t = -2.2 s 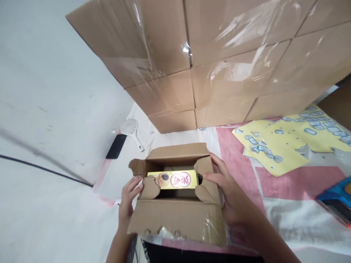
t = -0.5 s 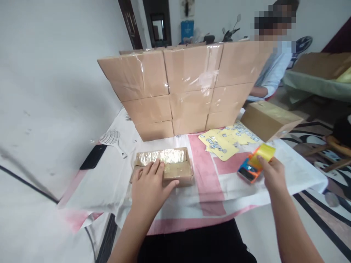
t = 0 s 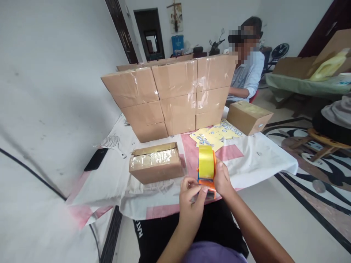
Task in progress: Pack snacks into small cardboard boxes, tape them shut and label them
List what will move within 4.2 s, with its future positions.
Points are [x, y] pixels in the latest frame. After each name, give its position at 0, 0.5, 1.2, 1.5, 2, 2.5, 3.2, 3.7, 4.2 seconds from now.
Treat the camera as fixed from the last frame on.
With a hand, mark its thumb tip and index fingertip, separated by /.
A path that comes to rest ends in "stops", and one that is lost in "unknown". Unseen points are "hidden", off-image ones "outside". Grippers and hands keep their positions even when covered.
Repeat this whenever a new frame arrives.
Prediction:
small cardboard box with glossy taped flaps: [156, 164] [156, 164] [156, 164] [156, 164] [156, 164] [156, 164] [156, 164] [156, 164] [159, 171]
blue and orange tape dispenser with yellow roll: [206, 171] [221, 180] [230, 171] [227, 202] [246, 163] [232, 150] stops
strip of clear tape: hidden hidden [216, 222] [189, 205] [158, 187] [151, 153] [140, 147] [161, 178] [165, 174]
left hand: [205, 185]/[210, 190] [199, 196]/[204, 199] [208, 212]/[211, 218] [203, 212]/[204, 215] [153, 181]/[157, 180] [152, 152]/[149, 160] [144, 154]/[144, 155] [161, 173]/[160, 171] [148, 178]/[142, 163]
right hand: [217, 162]/[204, 165] [242, 165]/[227, 173] [232, 174]/[226, 168] [239, 187]/[223, 187] [243, 149]/[236, 149] [233, 140]/[232, 140] [233, 145]/[243, 145] [163, 161]/[165, 165] [166, 146]/[171, 156]

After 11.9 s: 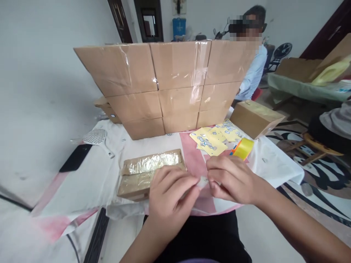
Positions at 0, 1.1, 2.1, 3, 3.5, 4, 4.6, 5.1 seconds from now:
small cardboard box with glossy taped flaps: [149, 174] [157, 176] [161, 175] [161, 174] [161, 171] [158, 175] [157, 179] [161, 181]
small blue and white label: [202, 182] [190, 169] [190, 172] [193, 175] [205, 141] hidden hidden hidden
small blue and white label: hidden hidden hidden hidden hidden hidden [202, 172] [186, 180]
left hand: [196, 181]/[200, 178] [136, 160]/[127, 157] [140, 166]/[136, 157] [139, 166]/[135, 159] [140, 166]/[136, 159] [140, 170]/[134, 162] [139, 172]/[134, 163] [141, 173]/[135, 165]
right hand: [210, 180]/[207, 181] [194, 166]/[192, 169] [187, 181]/[189, 171] [190, 182]/[193, 175] [206, 147]/[204, 142] unknown

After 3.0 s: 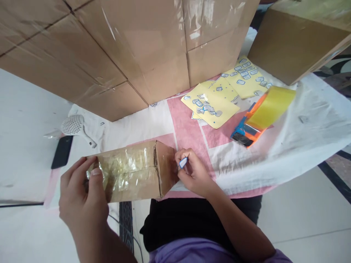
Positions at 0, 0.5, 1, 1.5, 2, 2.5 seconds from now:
small cardboard box with glossy taped flaps: [132, 172] [124, 175] [108, 190] [110, 196] [120, 194] [119, 202]
small blue and white label: [183, 162] [201, 106] hidden hidden hidden hidden
small blue and white label: hidden hidden hidden [196, 157] [172, 171] hidden
left hand: [97, 169]/[95, 156] [96, 170]/[95, 157] [95, 176]/[91, 162] [96, 177]/[92, 164] [99, 180]/[93, 166] [102, 183]/[92, 169]
right hand: [180, 171]/[181, 164] [203, 115]/[199, 109] unknown

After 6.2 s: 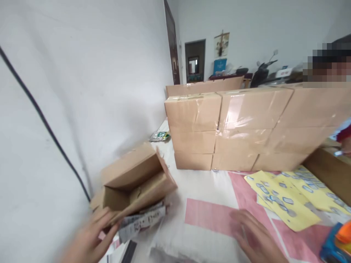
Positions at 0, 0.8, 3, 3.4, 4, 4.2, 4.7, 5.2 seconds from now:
small brown cardboard box: [134, 187] [188, 176] [218, 192] [218, 189] [220, 193] [227, 192] [238, 197] [230, 200]
white and brown snack bag: [143, 222] [143, 222] [240, 175] [239, 180] [237, 188] [237, 188] hidden hidden
left hand: [119, 222]/[120, 221] [185, 206]/[163, 193] [208, 162]/[206, 163] [202, 179]/[200, 179] [195, 206]/[187, 195] [204, 217]/[195, 187] [209, 187]/[210, 176] [228, 211]/[221, 184]
right hand: [237, 238]/[231, 218] [215, 195]/[224, 167] [224, 215]/[232, 181] unknown

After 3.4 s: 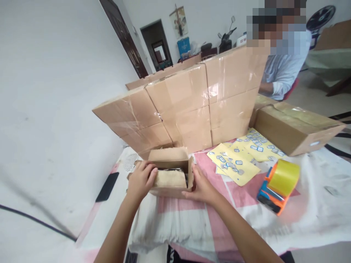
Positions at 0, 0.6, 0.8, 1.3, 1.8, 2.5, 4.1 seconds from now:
small brown cardboard box: [167, 175] [168, 178] [171, 176] [175, 178] [170, 183] [168, 200] [168, 200]
blue and orange tape dispenser with yellow roll: [279, 186] [279, 186] [279, 186] [279, 186] [279, 186] [264, 203] outside
white and brown snack bag: [167, 165] [166, 172] [166, 172] hidden hidden hidden hidden
left hand: [154, 171]/[155, 171] [151, 197]/[145, 190] [158, 204]/[147, 181] [162, 176]/[162, 166] [186, 190]/[177, 169] [258, 248]/[253, 224] [151, 232]/[152, 221]

